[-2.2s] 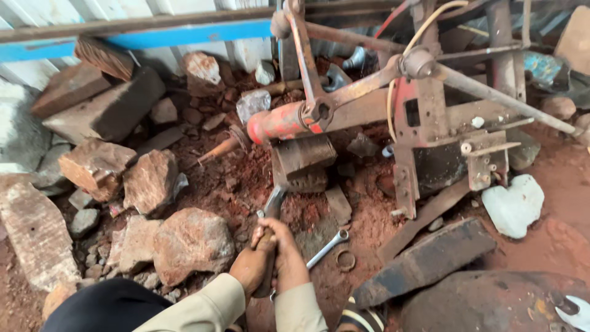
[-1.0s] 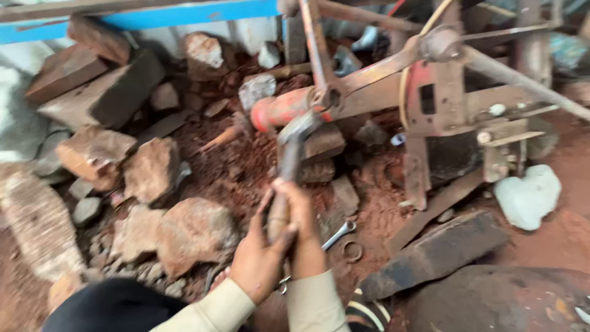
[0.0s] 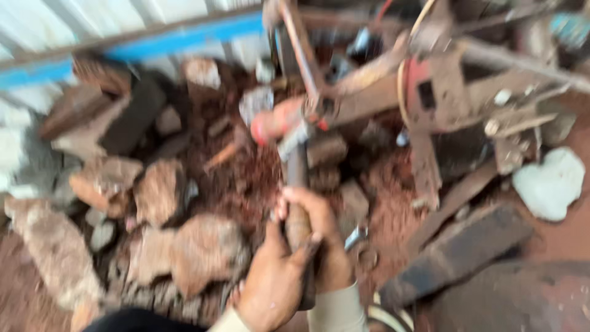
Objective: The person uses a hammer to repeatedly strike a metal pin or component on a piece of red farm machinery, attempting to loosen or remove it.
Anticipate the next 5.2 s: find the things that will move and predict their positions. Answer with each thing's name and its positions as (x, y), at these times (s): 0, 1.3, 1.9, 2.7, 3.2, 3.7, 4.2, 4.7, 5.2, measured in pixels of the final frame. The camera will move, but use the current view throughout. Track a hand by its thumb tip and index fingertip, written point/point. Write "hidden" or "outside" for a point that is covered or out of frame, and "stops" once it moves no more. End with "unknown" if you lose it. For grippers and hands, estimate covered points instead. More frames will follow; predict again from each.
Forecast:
hammer with steel head and long handle: (298, 201) (300, 201) (464, 221) (273, 229) (288, 210) (305, 189) (346, 137) (337, 166) (341, 132)
left hand: (303, 244)/(282, 230) (320, 249)/(294, 223) (365, 303)/(369, 239) (290, 258)/(299, 260) (375, 248)/(372, 235) (347, 239)/(347, 229) (345, 225)/(331, 185) (381, 238)/(378, 216) (352, 228)/(342, 185)
right hand: (279, 195)/(277, 199) (291, 201)/(287, 203) (278, 194)/(273, 193) (253, 226)/(259, 227) (302, 173)/(308, 161) (288, 207)/(294, 196) (312, 169)/(324, 153) (293, 222)/(300, 205) (298, 173)/(313, 162)

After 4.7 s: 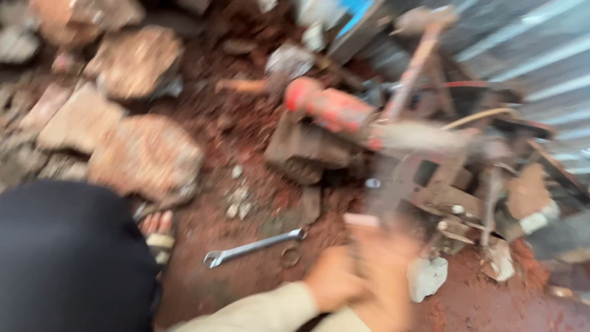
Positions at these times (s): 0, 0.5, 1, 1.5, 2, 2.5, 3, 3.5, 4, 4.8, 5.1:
hammer with steel head and long handle: (383, 212) (427, 202) (334, 200) (381, 236) (313, 221) (325, 203) (291, 212) (289, 216) (325, 221) (309, 209) (260, 175)
left hand: (368, 289)/(371, 269) (366, 272)/(372, 228) (326, 272)/(329, 264) (338, 263)/(334, 242) (335, 259)/(345, 197) (250, 98)/(237, 68) (257, 116)/(247, 97) (254, 117)/(246, 97) (246, 116)/(241, 94) (303, 132)/(280, 154) (295, 173)/(281, 165)
right hand: (319, 227)/(324, 214) (374, 202)/(381, 200) (318, 212)/(326, 210) (375, 221)/(377, 223) (328, 203)/(319, 207) (341, 180)/(332, 183) (310, 190)/(302, 193) (308, 189)/(299, 188) (342, 202)/(334, 207) (310, 197)/(306, 190) (271, 182)/(261, 168)

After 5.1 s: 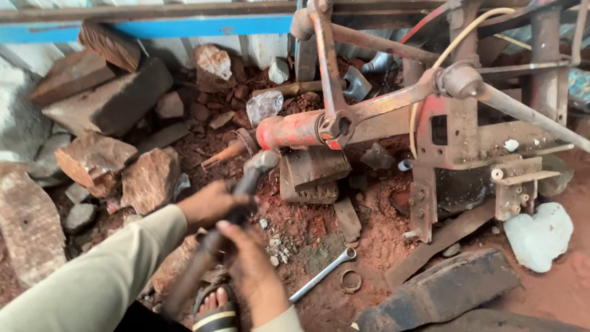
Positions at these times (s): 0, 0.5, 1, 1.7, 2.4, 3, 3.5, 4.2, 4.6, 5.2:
hammer with steel head and long handle: (226, 226) (232, 172) (272, 164) (259, 161) (264, 180) (255, 170) (249, 187) (263, 180) (259, 178) (273, 175)
left hand: (256, 205)/(252, 202) (243, 160)/(234, 148) (275, 172)/(266, 149) (272, 165)/(261, 139) (281, 196)/(275, 201) (266, 189)/(262, 188) (262, 197)/(254, 200) (267, 200)/(259, 185) (262, 191)/(256, 198) (275, 205)/(263, 191)
right hand: (225, 229)/(223, 220) (204, 224)/(212, 208) (232, 203)/(235, 193) (243, 202)/(241, 196) (250, 214)/(244, 213) (233, 205)/(226, 204) (237, 216)/(229, 219) (240, 228)/(240, 204) (244, 221)/(237, 220) (239, 226)/(242, 207)

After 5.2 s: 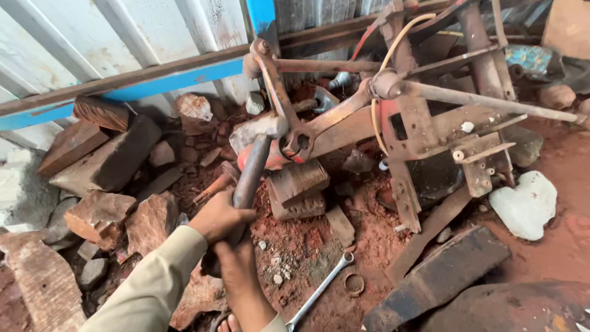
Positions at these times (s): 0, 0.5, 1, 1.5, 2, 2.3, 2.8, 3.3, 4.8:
hammer with steel head and long handle: (245, 189) (234, 200) (258, 183) (238, 205) (238, 192) (239, 200) (237, 186) (251, 195) (255, 222)
left hand: (253, 216)/(242, 207) (252, 210)/(251, 214) (265, 215)/(254, 196) (258, 213)/(242, 220) (254, 206)/(246, 208) (255, 210)/(245, 220) (253, 199)/(245, 201) (260, 208)/(248, 205) (252, 239)/(245, 230)
right hand: (217, 238)/(220, 222) (223, 237)/(218, 240) (232, 231)/(228, 227) (227, 244)/(221, 244) (223, 237)/(219, 239) (229, 235)/(224, 238) (228, 222)/(222, 223) (225, 233)/(217, 228) (284, 223)/(275, 221)

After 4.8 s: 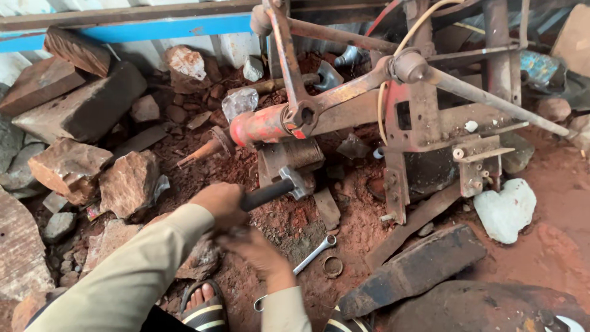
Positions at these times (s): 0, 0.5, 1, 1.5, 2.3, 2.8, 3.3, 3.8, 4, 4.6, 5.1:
hammer with steel head and long handle: (249, 200) (291, 223) (330, 202) (261, 214) (268, 221) (245, 209) (267, 222) (250, 232) (255, 207) (376, 184) (261, 235)
left hand: (244, 217)/(237, 207) (279, 246)/(283, 216) (228, 136)/(214, 129) (231, 152)/(215, 142) (229, 170)/(216, 146) (226, 153)/(215, 136) (227, 154)/(212, 144) (227, 150)/(213, 143) (216, 139)/(203, 131) (219, 144)/(209, 133) (236, 150)/(221, 139)
right hand: (282, 206)/(270, 201) (299, 194)/(290, 195) (333, 186)/(339, 180) (260, 191)/(259, 191) (274, 185)/(272, 191) (237, 210)/(238, 201) (260, 194)/(261, 199) (259, 200)/(259, 203) (256, 200)/(259, 199) (379, 171)/(383, 152) (270, 203)/(270, 207)

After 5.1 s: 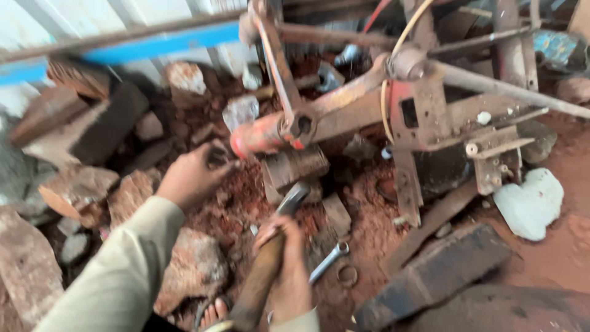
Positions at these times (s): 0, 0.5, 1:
hammer with steel head and long handle: (269, 251) (315, 230) (306, 240)
left hand: (237, 166)/(223, 155) (249, 170)/(232, 143) (283, 151)/(277, 112)
right hand: (276, 218)/(277, 222) (322, 201)/(323, 205) (311, 209)/(312, 212)

